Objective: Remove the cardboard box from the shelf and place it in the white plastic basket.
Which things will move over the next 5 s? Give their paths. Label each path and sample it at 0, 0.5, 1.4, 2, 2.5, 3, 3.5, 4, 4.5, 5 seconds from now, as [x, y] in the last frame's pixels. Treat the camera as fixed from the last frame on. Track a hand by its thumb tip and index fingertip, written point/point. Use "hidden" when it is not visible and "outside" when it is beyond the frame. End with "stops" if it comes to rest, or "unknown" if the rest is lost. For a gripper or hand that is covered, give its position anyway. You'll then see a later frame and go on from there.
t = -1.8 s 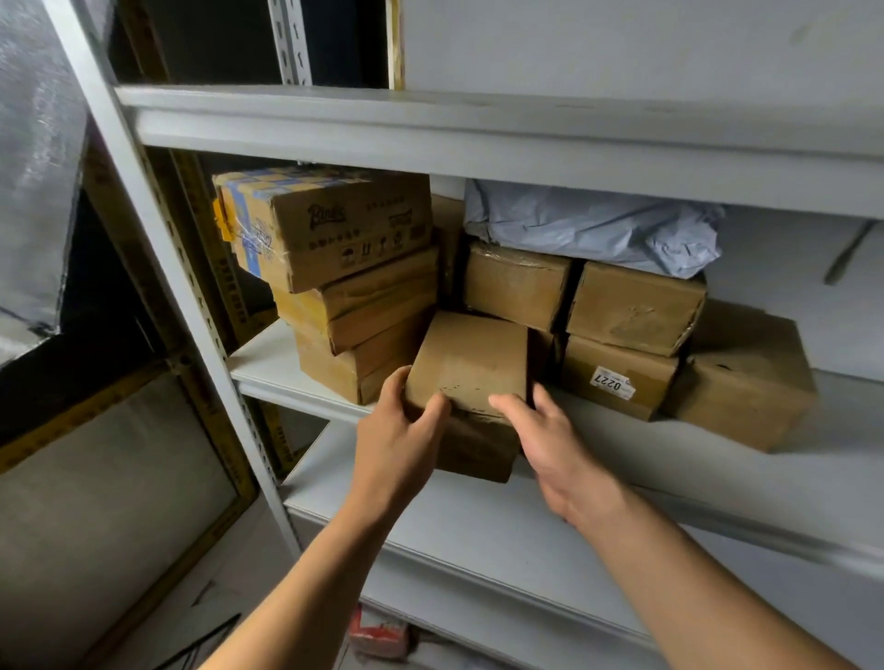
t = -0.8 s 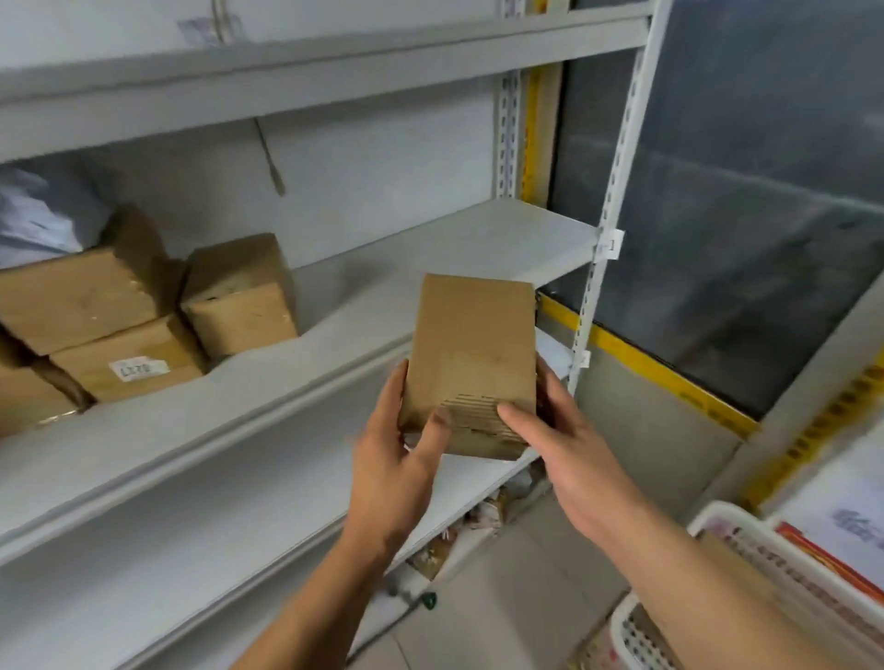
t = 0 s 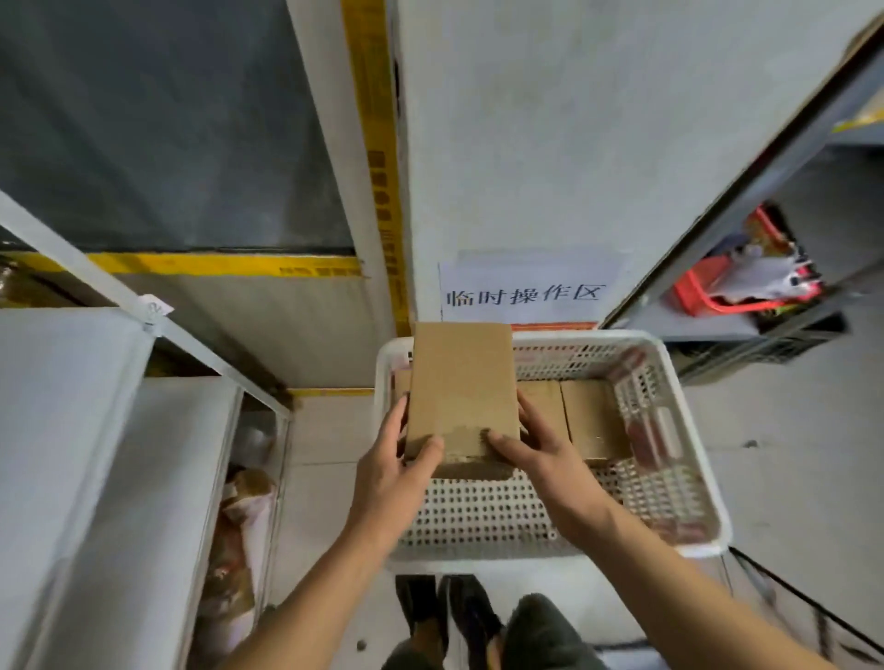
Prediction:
plain brown cardboard box with torn patch: [463, 395] [501, 401] [492, 401] stops
left hand: [440, 437]/[409, 392] [488, 428]/[462, 404] [468, 428]/[461, 407] [276, 512]/[274, 503] unknown
right hand: [494, 437]/[506, 384] [521, 431]/[529, 400] [507, 428]/[518, 403] [357, 459]/[340, 441] unknown

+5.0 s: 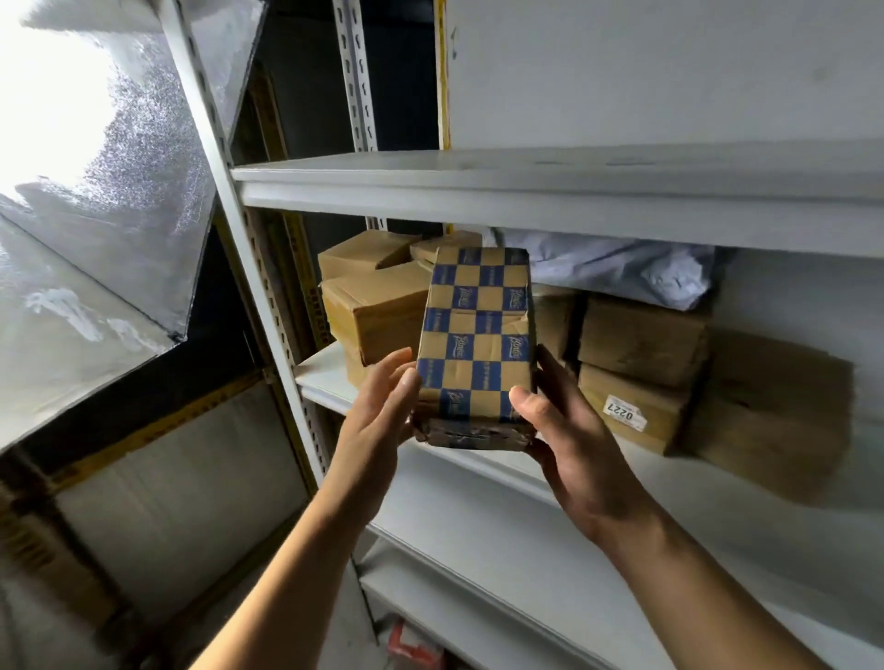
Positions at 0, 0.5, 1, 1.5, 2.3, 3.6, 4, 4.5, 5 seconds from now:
blue checkered cardboard box: [475, 343] [641, 430] outside hidden hidden hidden hidden hidden hidden
left hand: [421, 377]/[425, 353] [572, 487]/[569, 425] outside unknown
right hand: [512, 389]/[510, 347] [682, 539]/[704, 454] outside unknown

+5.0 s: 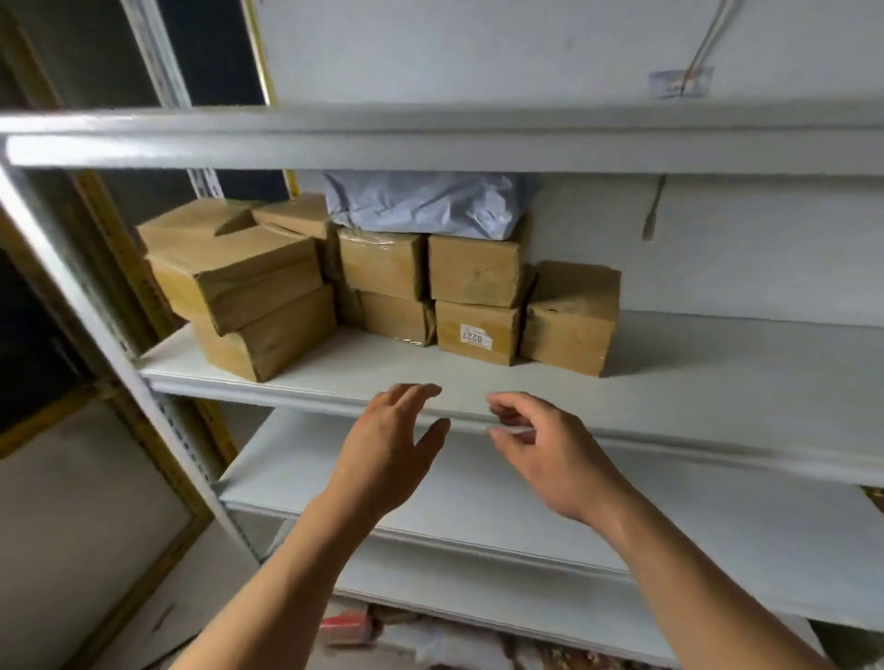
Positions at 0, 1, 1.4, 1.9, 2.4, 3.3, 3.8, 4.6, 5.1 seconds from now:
plain brown cardboard box: [238, 273] [212, 251] [197, 252] [279, 310] [582, 409] outside hidden hidden hidden
left hand: [446, 419]/[438, 385] [168, 236]/[143, 240] [180, 245]/[167, 249] [253, 303]/[259, 307] [521, 425]/[513, 384] outside unknown
right hand: [494, 428]/[487, 393] [210, 278]/[268, 251] [208, 266]/[278, 258] [332, 319]/[346, 283] [609, 449]/[616, 398] outside unknown

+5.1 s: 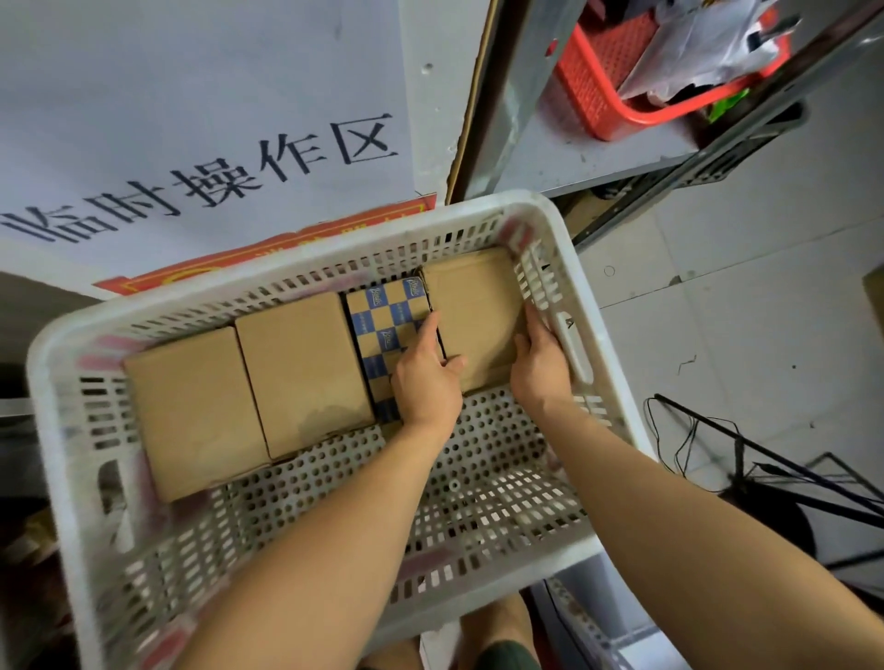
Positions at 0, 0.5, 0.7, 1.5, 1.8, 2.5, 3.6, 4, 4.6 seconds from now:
left hand: [463, 358]/[432, 311] [410, 389]/[403, 367] [282, 461]/[280, 423] unknown
right hand: [519, 335]/[531, 297] [505, 384]/[498, 357] [430, 447]/[421, 400] unknown

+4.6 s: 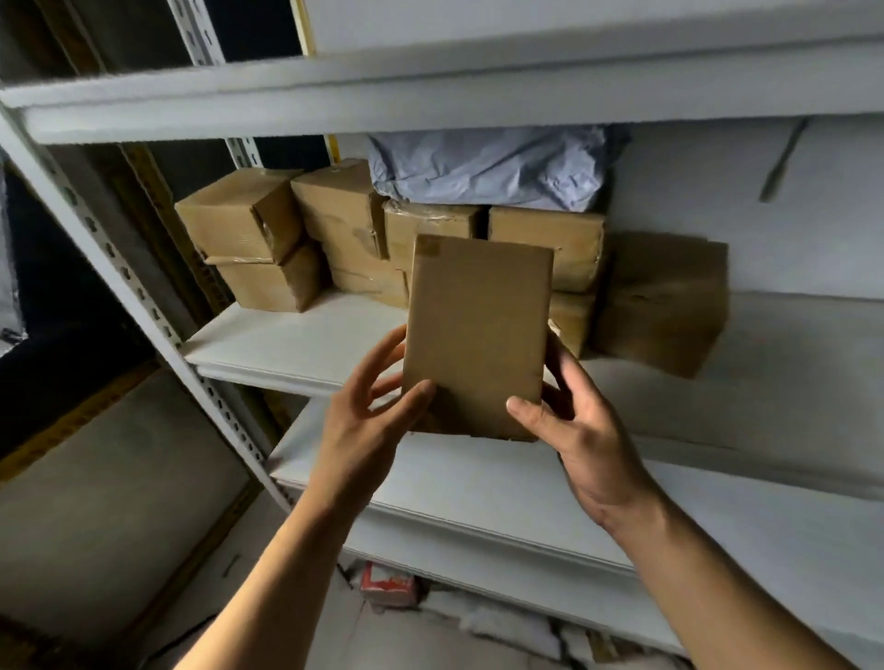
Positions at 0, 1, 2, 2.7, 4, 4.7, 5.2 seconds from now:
plain brown cardboard box: [477, 336] hidden outside outside stops
left hand: [433, 384]/[406, 328] outside outside outside [656, 560]/[647, 522] [310, 365]/[293, 341] [212, 250]/[174, 236]

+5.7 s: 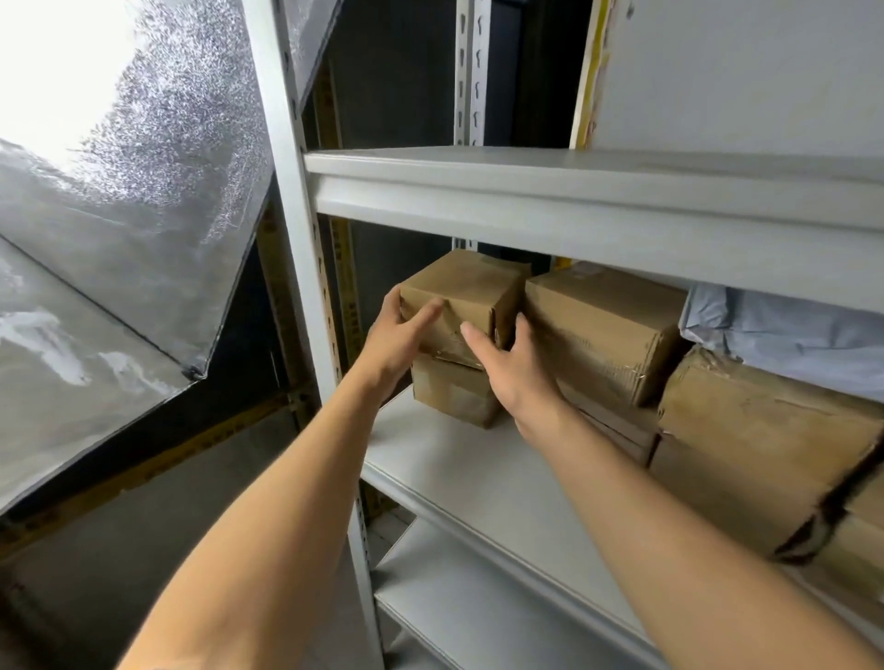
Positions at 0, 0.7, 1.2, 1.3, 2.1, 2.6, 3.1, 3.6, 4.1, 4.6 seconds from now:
plain brown cardboard box with torn patch: [463, 301] [485, 352] [655, 521] [703, 557] hidden hidden hidden hidden hidden hidden
left hand: [445, 300]/[416, 283] [460, 384]/[413, 346] [632, 627]/[563, 515] outside/[608, 548] unknown
right hand: [459, 319]/[513, 305] [527, 403]/[544, 378] [728, 645]/[731, 544] outside/[793, 587] unknown

